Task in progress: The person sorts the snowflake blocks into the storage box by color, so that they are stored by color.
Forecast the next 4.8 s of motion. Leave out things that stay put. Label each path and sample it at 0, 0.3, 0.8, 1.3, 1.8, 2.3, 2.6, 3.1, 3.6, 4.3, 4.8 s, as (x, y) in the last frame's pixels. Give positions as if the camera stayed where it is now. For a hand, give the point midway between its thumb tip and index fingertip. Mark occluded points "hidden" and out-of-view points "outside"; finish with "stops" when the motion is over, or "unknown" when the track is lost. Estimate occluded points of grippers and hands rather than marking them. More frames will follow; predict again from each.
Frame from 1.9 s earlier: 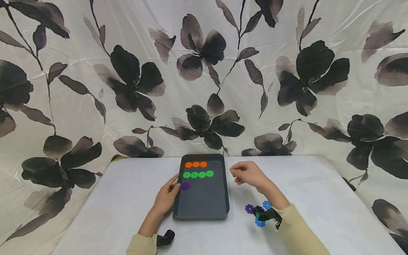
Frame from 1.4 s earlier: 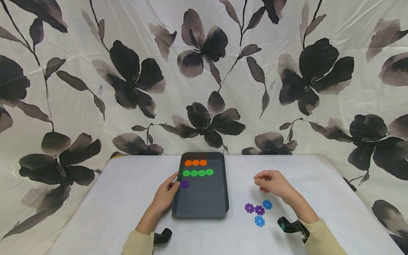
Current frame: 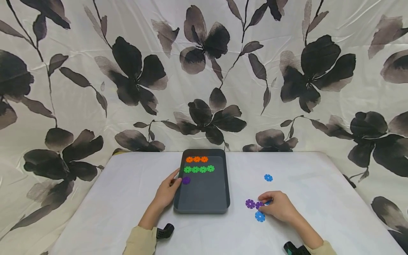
purple snowflake block: (259, 205) (260, 206) (258, 203) (245, 182) (222, 170) (207, 169) (203, 174) (197, 179) stops
right hand: (251, 203) (251, 204) (249, 201) (236, 179) (214, 168) (200, 167) (197, 171) (192, 175) stops

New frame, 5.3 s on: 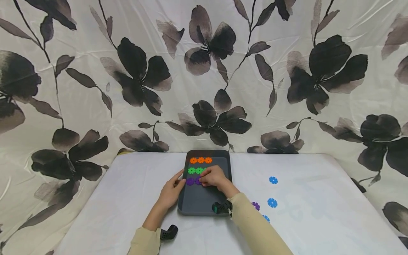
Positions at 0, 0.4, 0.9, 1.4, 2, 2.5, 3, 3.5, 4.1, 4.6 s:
right hand: (194, 177) (194, 178) (194, 178) (194, 179) (194, 180) (194, 179) (203, 173) (229, 172) (245, 191) (247, 203)

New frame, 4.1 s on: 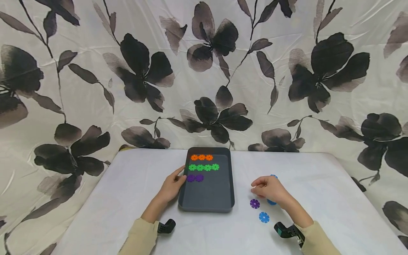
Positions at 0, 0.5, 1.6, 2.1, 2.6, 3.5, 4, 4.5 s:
purple snowflake block: (255, 203) (254, 203) (252, 202) (245, 186) (231, 175) (211, 170) (208, 174) (208, 176)
right hand: (245, 188) (247, 199) (243, 200) (237, 184) (224, 173) (204, 167) (202, 170) (201, 172)

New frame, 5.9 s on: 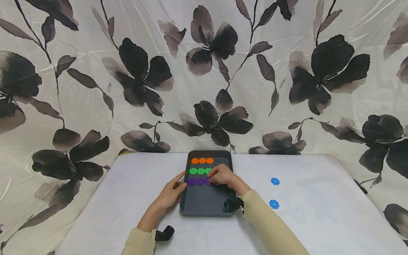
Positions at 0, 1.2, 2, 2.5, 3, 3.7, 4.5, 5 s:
right hand: (203, 178) (202, 178) (202, 178) (202, 178) (203, 178) (202, 176) (240, 168) (265, 182)

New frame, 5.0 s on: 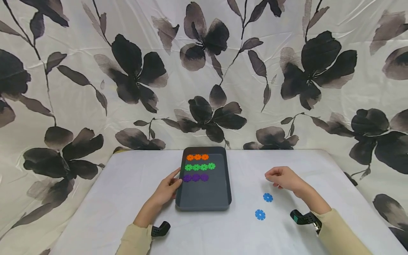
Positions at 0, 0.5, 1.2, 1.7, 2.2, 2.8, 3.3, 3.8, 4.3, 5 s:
blue snowflake block: (268, 198) (268, 198) (266, 197) (263, 197) (255, 194) (241, 186) (223, 180) (207, 175) (195, 177) (191, 182)
right hand: (259, 177) (262, 193) (259, 197) (255, 196) (246, 191) (232, 183) (216, 176) (200, 173) (190, 175) (184, 178)

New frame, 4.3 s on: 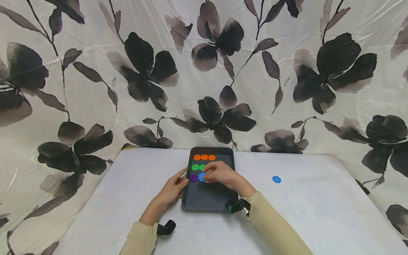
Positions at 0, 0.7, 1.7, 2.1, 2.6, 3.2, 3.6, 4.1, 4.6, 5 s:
blue snowflake block: (202, 177) (197, 182) (195, 186) (194, 187) (193, 188) stops
right hand: (197, 174) (191, 177) (190, 183) (190, 185) (189, 185) (189, 186) (189, 186) (189, 186) (188, 185) (192, 178)

